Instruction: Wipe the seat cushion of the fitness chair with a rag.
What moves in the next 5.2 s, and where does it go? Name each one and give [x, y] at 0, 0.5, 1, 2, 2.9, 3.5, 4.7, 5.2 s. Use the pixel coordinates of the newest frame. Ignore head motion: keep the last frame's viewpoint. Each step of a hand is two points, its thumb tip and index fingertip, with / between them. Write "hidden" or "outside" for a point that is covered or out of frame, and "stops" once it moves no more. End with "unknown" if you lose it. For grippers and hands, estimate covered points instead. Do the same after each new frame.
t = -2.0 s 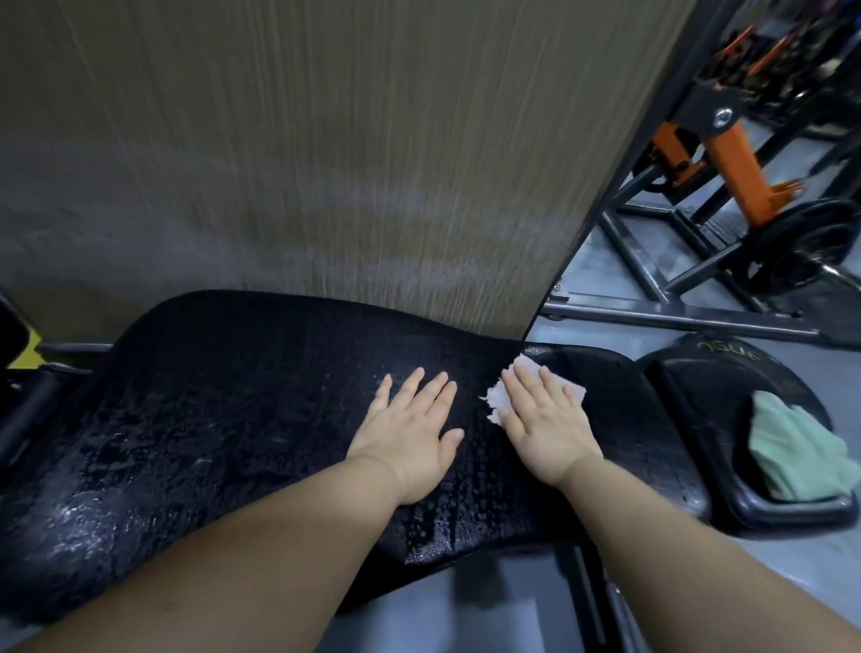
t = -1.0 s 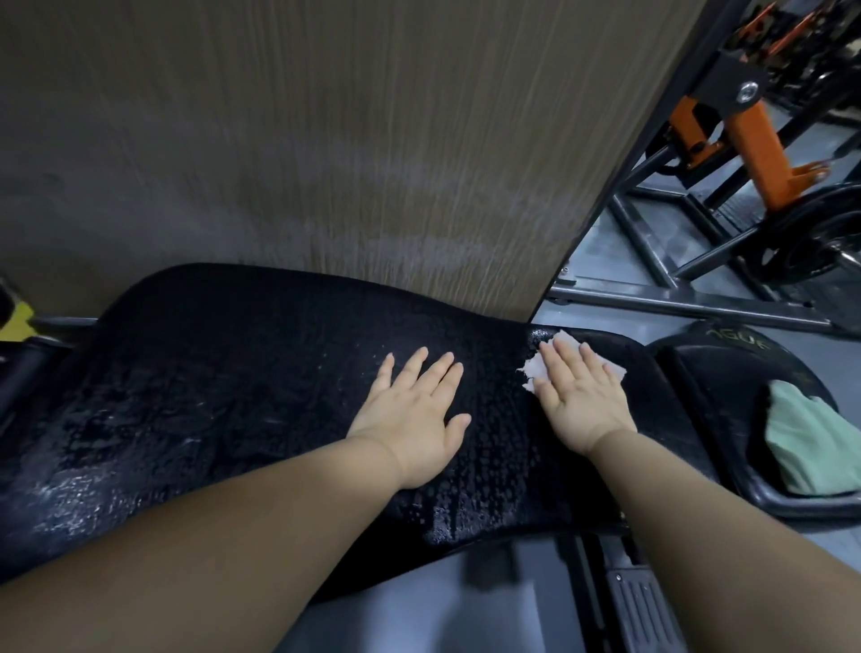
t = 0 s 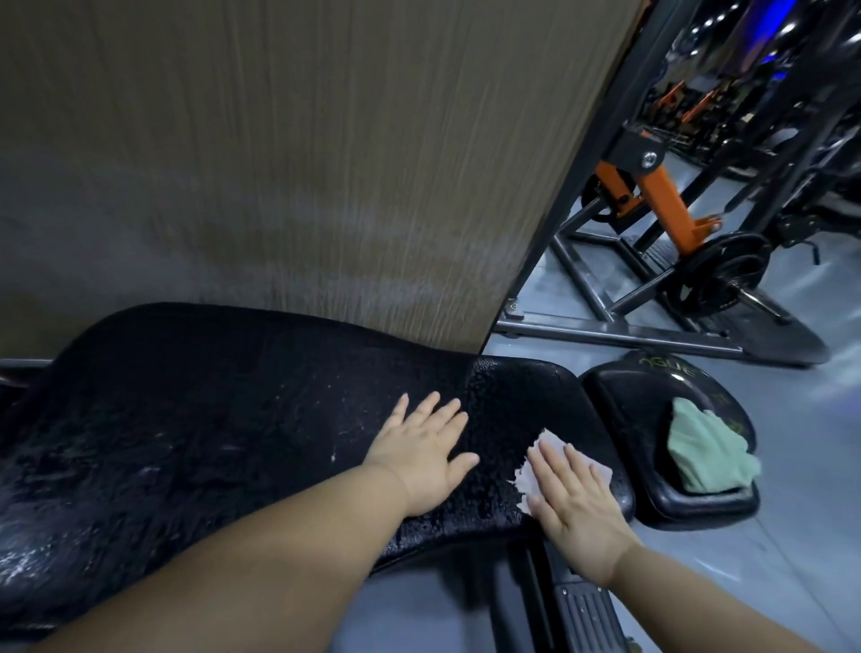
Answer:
white wipe rag: [556, 469] [548, 417] [544, 379] [568, 416] [591, 432] [583, 406] [569, 384] [606, 462]
left hand: [475, 449]/[465, 404] [504, 446]/[490, 396] [504, 443]/[492, 394] [520, 435]/[504, 395] [536, 429]/[526, 386] stops
right hand: [548, 498]/[539, 440] [525, 434]/[527, 396] [523, 387]/[527, 360] [553, 428]/[549, 392] [594, 448]/[601, 418] [602, 412]/[591, 399] [586, 394]/[577, 390] [621, 481]/[611, 459]

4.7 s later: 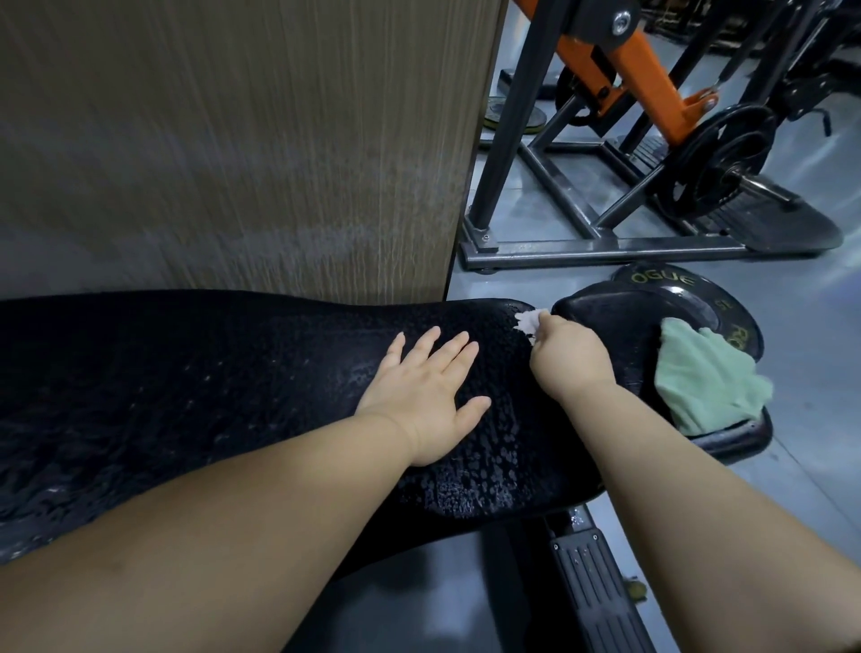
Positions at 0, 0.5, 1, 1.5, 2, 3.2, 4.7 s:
white wipe rag: [530, 323] [577, 416] [533, 333] [581, 431] [534, 339] [478, 304] [461, 299]
left hand: [486, 390]/[474, 335] [486, 389]/[474, 335] [486, 389]/[474, 334] [487, 390]/[474, 334] [488, 389]/[475, 332] [445, 365]/[442, 308] [429, 359]/[413, 298]
right hand: [550, 333]/[541, 329] [596, 437]/[584, 410] [552, 340]/[546, 334] [596, 468]/[590, 425] [550, 347]/[546, 346] [483, 297]/[466, 293] [467, 292]/[470, 307]

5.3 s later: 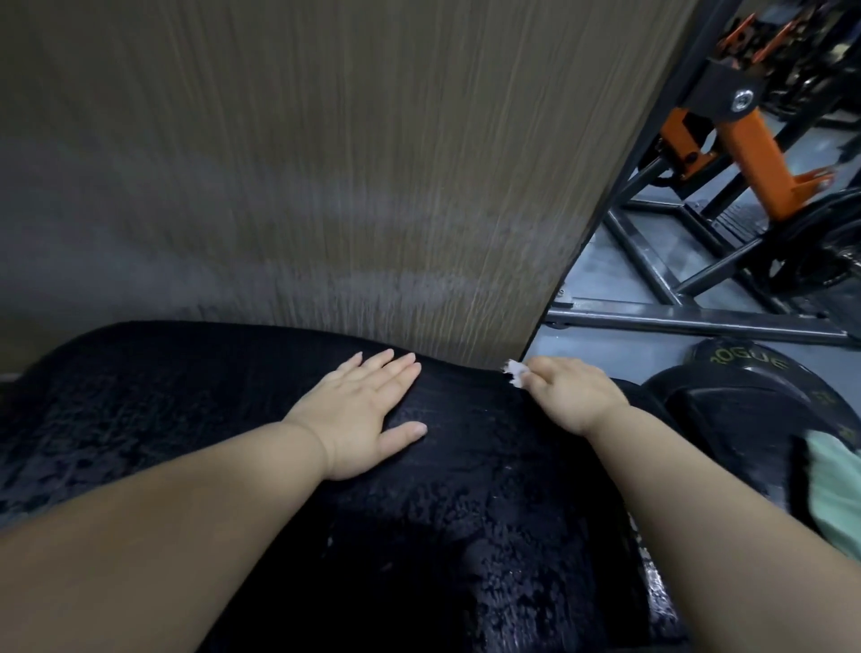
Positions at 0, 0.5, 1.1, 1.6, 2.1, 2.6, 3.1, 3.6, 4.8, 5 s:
white wipe rag: [517, 372] [410, 349] [428, 359] [367, 345] [373, 345] [307, 334] [381, 341] [269, 327] [218, 328] [292, 328]
left hand: [429, 423]/[421, 353] [422, 418]/[409, 345] [324, 403]/[337, 344] [326, 396]/[332, 344] [218, 398]/[249, 346] [221, 396]/[247, 341] [222, 401]/[247, 343] [219, 399]/[247, 344] [80, 429]/[129, 355] [98, 424]/[123, 352]
right hand: [521, 368]/[524, 380] [408, 344]/[420, 366] [436, 356]/[446, 371] [370, 344]/[374, 344] [373, 343]/[390, 351] [309, 330]/[318, 325] [382, 340]/[398, 350] [271, 322]/[275, 326] [214, 322]/[234, 332] [290, 325]/[307, 340]

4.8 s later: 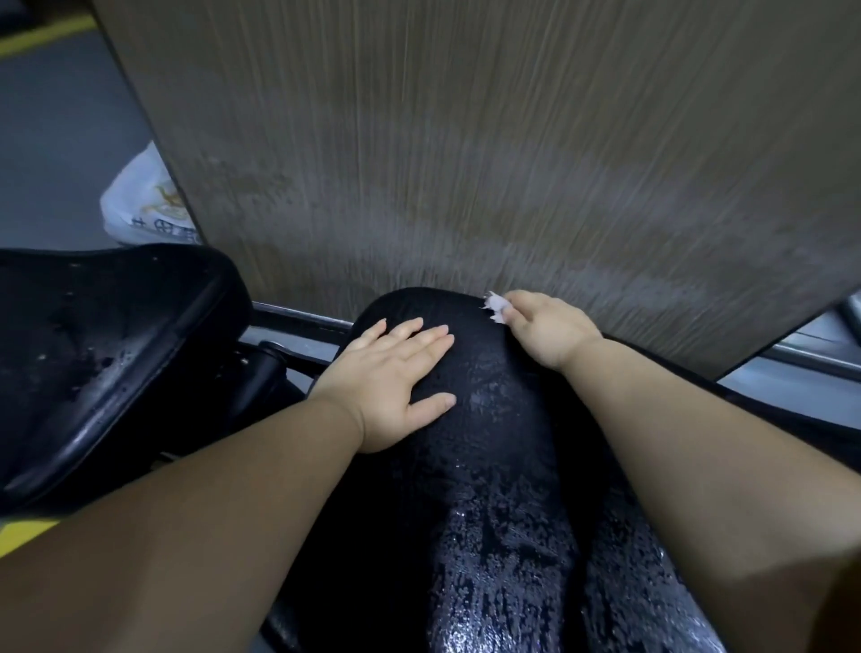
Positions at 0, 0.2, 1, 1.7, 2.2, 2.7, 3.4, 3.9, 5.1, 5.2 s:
white wipe rag: [498, 307] [562, 320] [406, 296] [385, 294] [346, 368] [309, 452] [286, 501] [254, 638] outside outside
left hand: [453, 390]/[453, 324] [454, 387]/[449, 320] [425, 346]/[410, 314] [379, 300]/[386, 296] [346, 386]/[339, 339] [313, 478]/[299, 414] [301, 541]/[300, 472] [162, 554]/[264, 534] [252, 549]/[274, 496] [251, 549]/[274, 495]
right hand: [504, 303]/[504, 313] [568, 318]/[569, 333] [414, 292]/[412, 284] [412, 332]/[420, 292] [417, 329]/[422, 289] [370, 441]/[387, 380] [374, 434]/[386, 377] [248, 599]/[231, 537] outside/[436, 608] outside/[434, 605]

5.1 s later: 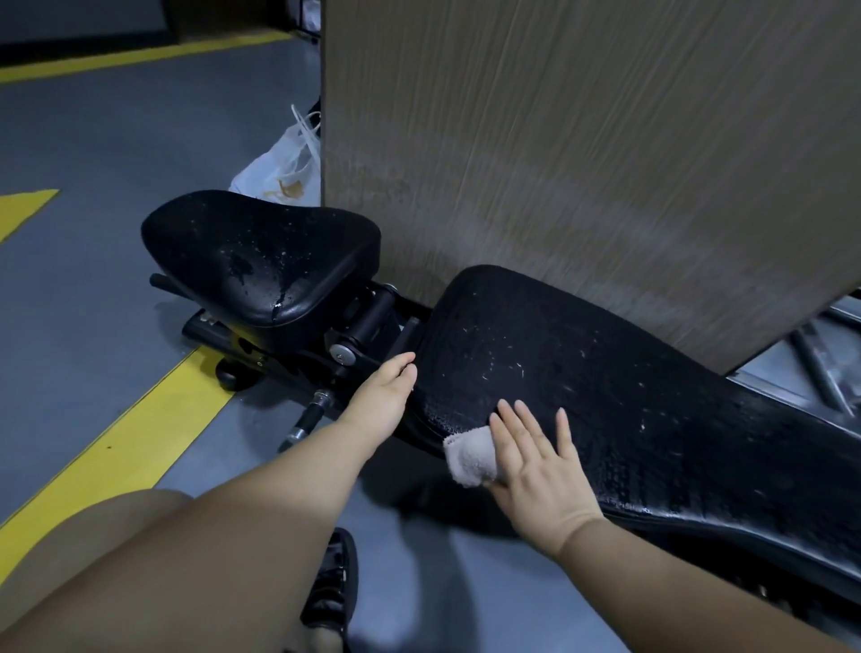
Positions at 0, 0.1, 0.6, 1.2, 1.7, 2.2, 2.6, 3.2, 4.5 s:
white wipe rag: [475, 455] [466, 450] [431, 424] [505, 475] [509, 478] [558, 494] [520, 484] [568, 498] [601, 510]
left hand: [412, 365]/[416, 350] [412, 364]/[417, 348] [423, 388]/[413, 351] [451, 404]/[449, 361] [449, 403]/[447, 362] [448, 403]/[448, 362] [448, 404]/[448, 362] [450, 403]/[448, 362] [605, 463]/[589, 409]
right hand: [493, 485]/[503, 431] [480, 482]/[501, 431] [428, 459]/[450, 389] [536, 499]/[530, 428] [538, 498]/[533, 427] [576, 523]/[579, 441] [543, 496]/[536, 431] [582, 536]/[583, 444] [614, 528]/[607, 448]

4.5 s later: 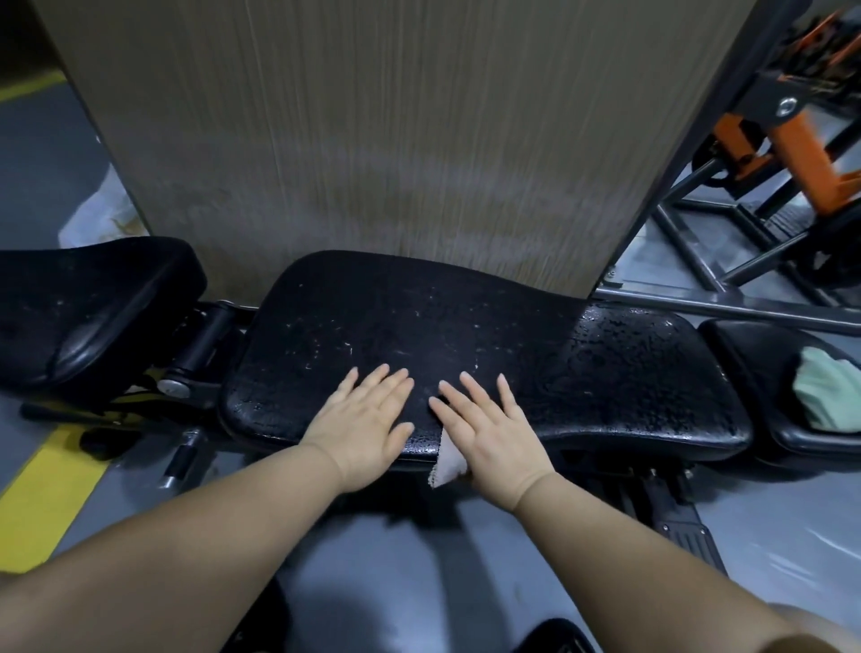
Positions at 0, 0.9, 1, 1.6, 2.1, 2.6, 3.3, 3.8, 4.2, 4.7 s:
white wipe rag: [451, 458] [539, 441] [551, 443] [575, 439] [631, 438] [662, 426] [657, 431] [679, 436] [696, 440] [741, 409]
left hand: [416, 416]/[412, 367] [518, 404]/[519, 362] [519, 405]/[520, 363] [521, 404]/[524, 360] [521, 403]/[524, 361] [522, 403]/[525, 361] [524, 404]/[528, 359] [527, 401]/[529, 358] [527, 405]/[529, 360] [583, 415]/[578, 364]
right hand: [470, 469]/[441, 398] [538, 452]/[534, 384] [554, 444]/[543, 387] [575, 455]/[574, 380] [620, 469]/[629, 389] [665, 459]/[694, 408] [678, 411]/[668, 430] [689, 423]/[689, 428] [665, 412]/[721, 461] [725, 398]/[732, 409]

